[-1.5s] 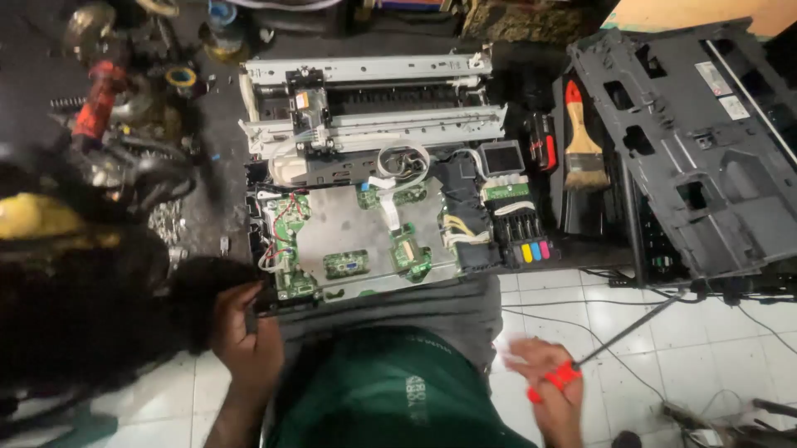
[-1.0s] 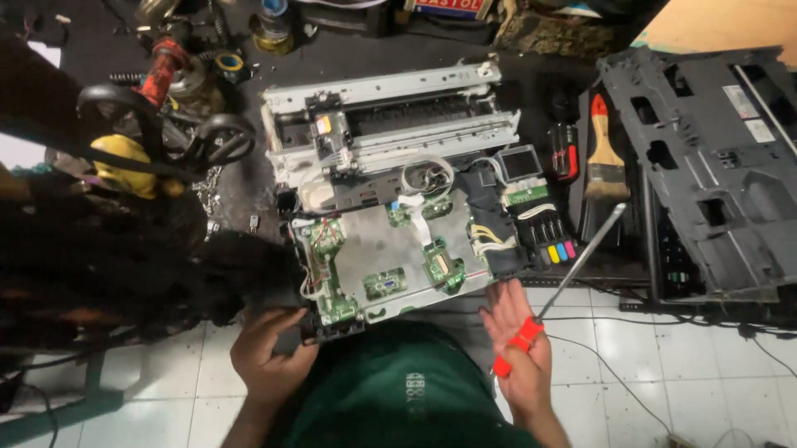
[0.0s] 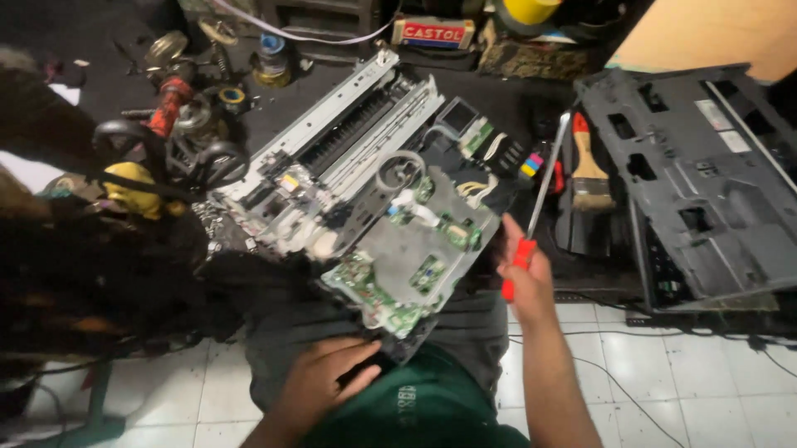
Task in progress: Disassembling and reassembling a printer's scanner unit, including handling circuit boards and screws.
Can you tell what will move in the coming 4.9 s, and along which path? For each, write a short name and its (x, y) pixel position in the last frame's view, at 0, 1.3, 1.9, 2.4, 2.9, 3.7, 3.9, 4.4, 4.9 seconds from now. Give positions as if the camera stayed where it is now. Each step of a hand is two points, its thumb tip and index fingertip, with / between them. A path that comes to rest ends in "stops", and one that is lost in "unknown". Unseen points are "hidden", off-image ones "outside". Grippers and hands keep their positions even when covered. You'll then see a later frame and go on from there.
opened printer chassis: (380, 205) (425, 203) (437, 202) (431, 200) (441, 188) (456, 194) (457, 203) (466, 205) (460, 202)
long red-handled screwdriver: (533, 224) (572, 301) (557, 305) (560, 319) (576, 326) (577, 342) (575, 349) (588, 351) (585, 349)
left hand: (376, 369)/(379, 344) (290, 296)/(237, 260) (308, 296)/(299, 284) (302, 293)/(275, 265) (300, 281)/(264, 250) (282, 280)/(238, 236) (284, 275)/(243, 228) (269, 280)/(283, 239) (254, 243)/(264, 205)
right hand: (500, 270)/(507, 220) (516, 341)/(530, 287) (506, 344)/(530, 306) (489, 344)/(494, 352) (520, 328)/(542, 326) (545, 347)/(556, 332) (541, 354)/(554, 357) (544, 354)/(556, 355) (535, 356)/(561, 342)

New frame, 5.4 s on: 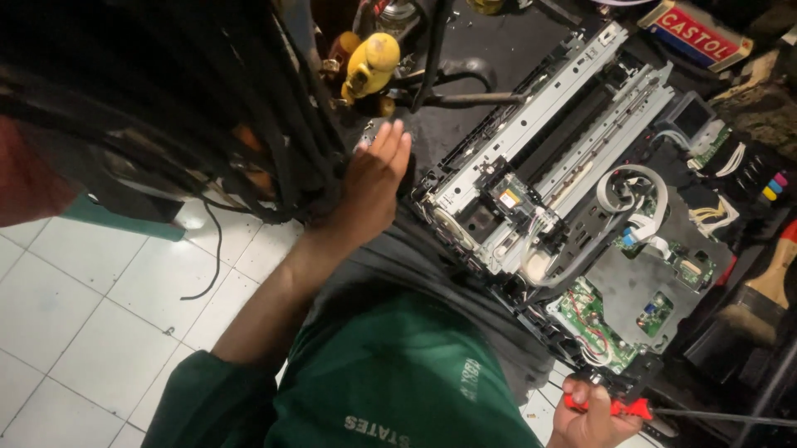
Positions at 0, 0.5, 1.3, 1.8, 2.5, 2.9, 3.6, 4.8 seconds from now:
opened printer chassis: (590, 207) (588, 206) (583, 205) (578, 192) (556, 170) stops
long red-handled screwdriver: (660, 412) (661, 410) (670, 362) (689, 335) (721, 291) (653, 269) (663, 263) (663, 263)
small green circuit board: (691, 266) (691, 266) (691, 266) (691, 266) (691, 266) (691, 266) (691, 266) (735, 199)
left hand: (381, 182)/(407, 140) (393, 164)/(419, 137) (418, 264)/(418, 195) (405, 294)/(403, 229) (401, 242)/(396, 191) (469, 233)/(480, 191) (479, 276)/(486, 277) (481, 289)/(500, 267)
right hand: (593, 390)/(616, 410) (594, 388)/(622, 396) (653, 382)/(607, 375) (687, 378)/(639, 355) (693, 319)/(698, 290) (670, 261)/(674, 264) (664, 287)/(687, 263) (664, 204)/(678, 190)

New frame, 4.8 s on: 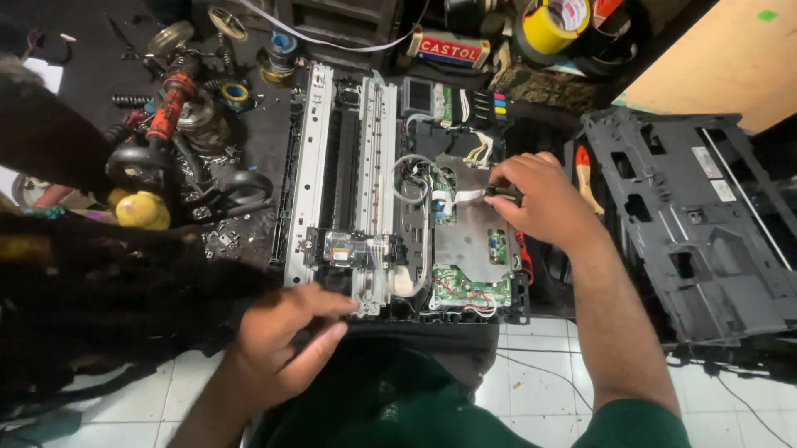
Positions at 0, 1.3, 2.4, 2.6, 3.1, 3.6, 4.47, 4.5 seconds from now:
small green circuit board: (502, 193) (390, 152) (384, 220) (373, 223) (357, 226) (363, 214) (341, 246) (340, 245)
left hand: (341, 329)/(351, 304) (425, 199)/(428, 211) (372, 256)/(356, 195) (364, 247)/(345, 197) (351, 248)/(335, 209) (339, 269)/(328, 258) (336, 296)/(327, 277) (336, 296)/(327, 276)
right hand: (488, 203)/(493, 189) (406, 199)/(413, 131) (395, 223)/(368, 199) (384, 228)/(362, 213) (374, 250)/(361, 224) (379, 240)/(369, 224) (351, 264)/(351, 252) (350, 263)/(351, 253)

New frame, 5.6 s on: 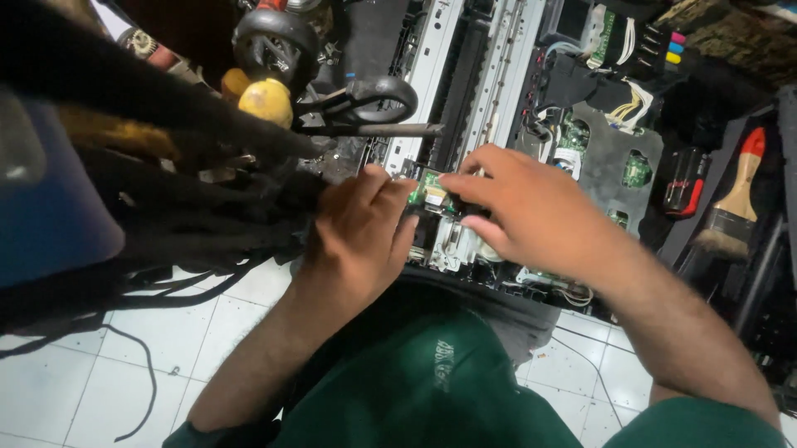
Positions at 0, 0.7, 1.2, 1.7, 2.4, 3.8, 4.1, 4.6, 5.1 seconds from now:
left hand: (411, 222)/(412, 192) (424, 210)/(427, 190) (425, 220)/(426, 192) (419, 226)/(423, 196) (420, 244)/(422, 197) (413, 235)/(424, 202) (413, 236)/(422, 205) (415, 238)/(421, 202) (418, 240)/(419, 205)
right hand: (465, 218)/(444, 191) (475, 256)/(452, 196) (460, 269)/(438, 193) (451, 273)/(442, 198) (447, 272)/(438, 192) (432, 269)/(440, 195) (431, 270)/(441, 201) (434, 263)/(439, 197) (450, 249)/(438, 199)

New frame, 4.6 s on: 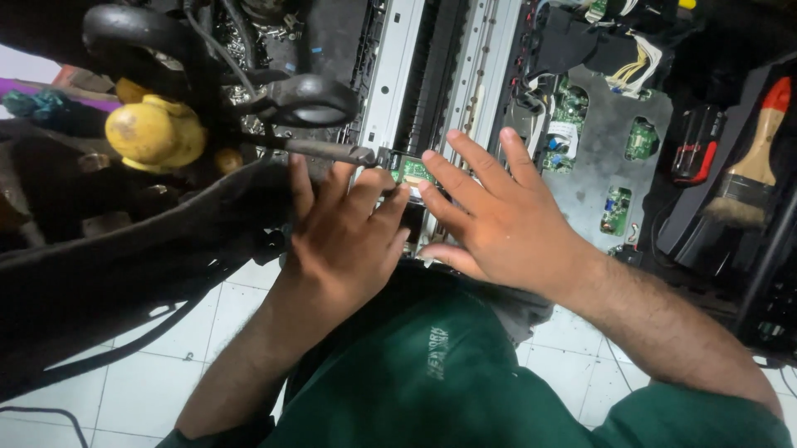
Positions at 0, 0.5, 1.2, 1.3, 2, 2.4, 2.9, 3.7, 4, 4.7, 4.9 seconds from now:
left hand: (401, 233)/(404, 196) (405, 236)/(403, 198) (412, 225)/(403, 192) (415, 215)/(398, 195) (436, 196)/(406, 188) (436, 196)/(403, 182) (436, 201)/(401, 194) (429, 206)/(399, 190) (437, 197)/(406, 186) (435, 194)/(406, 188) (433, 201)/(404, 188)
right hand: (423, 259)/(424, 188) (439, 244)/(423, 191) (438, 242)/(426, 193) (442, 237)/(429, 185) (462, 231)/(457, 183) (461, 234)/(454, 191) (447, 252)/(430, 184) (446, 268)/(426, 190) (451, 267)/(433, 190) (451, 264)/(432, 196) (451, 269)/(429, 196)

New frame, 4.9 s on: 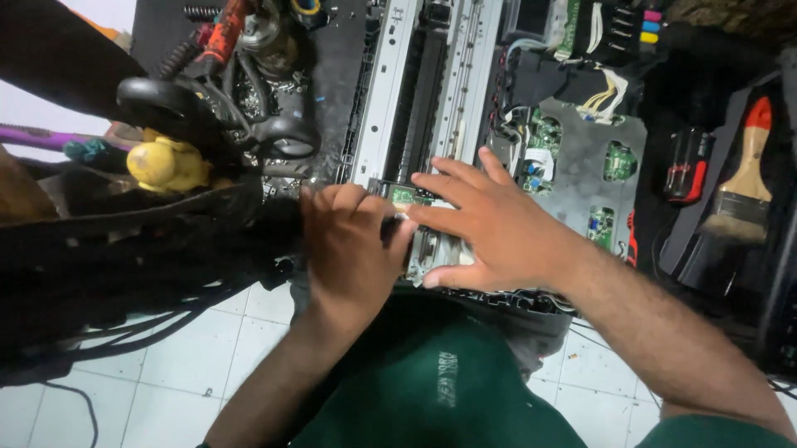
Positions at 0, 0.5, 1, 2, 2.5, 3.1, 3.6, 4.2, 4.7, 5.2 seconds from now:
left hand: (413, 225)/(387, 214) (401, 224)/(388, 206) (398, 225)/(387, 210) (399, 227)/(388, 210) (403, 224)/(392, 201) (403, 222)/(397, 207) (394, 233)/(389, 208) (390, 205)/(389, 207) (401, 198)/(396, 206) (394, 206)/(389, 205)
right hand: (431, 287)/(408, 219) (428, 279)/(409, 214) (422, 275)/(412, 222) (419, 273)/(405, 217) (464, 229)/(453, 159) (449, 271)/(433, 226) (415, 251)/(408, 223) (413, 215)/(413, 210) (404, 226)/(401, 211) (405, 222)/(404, 213)

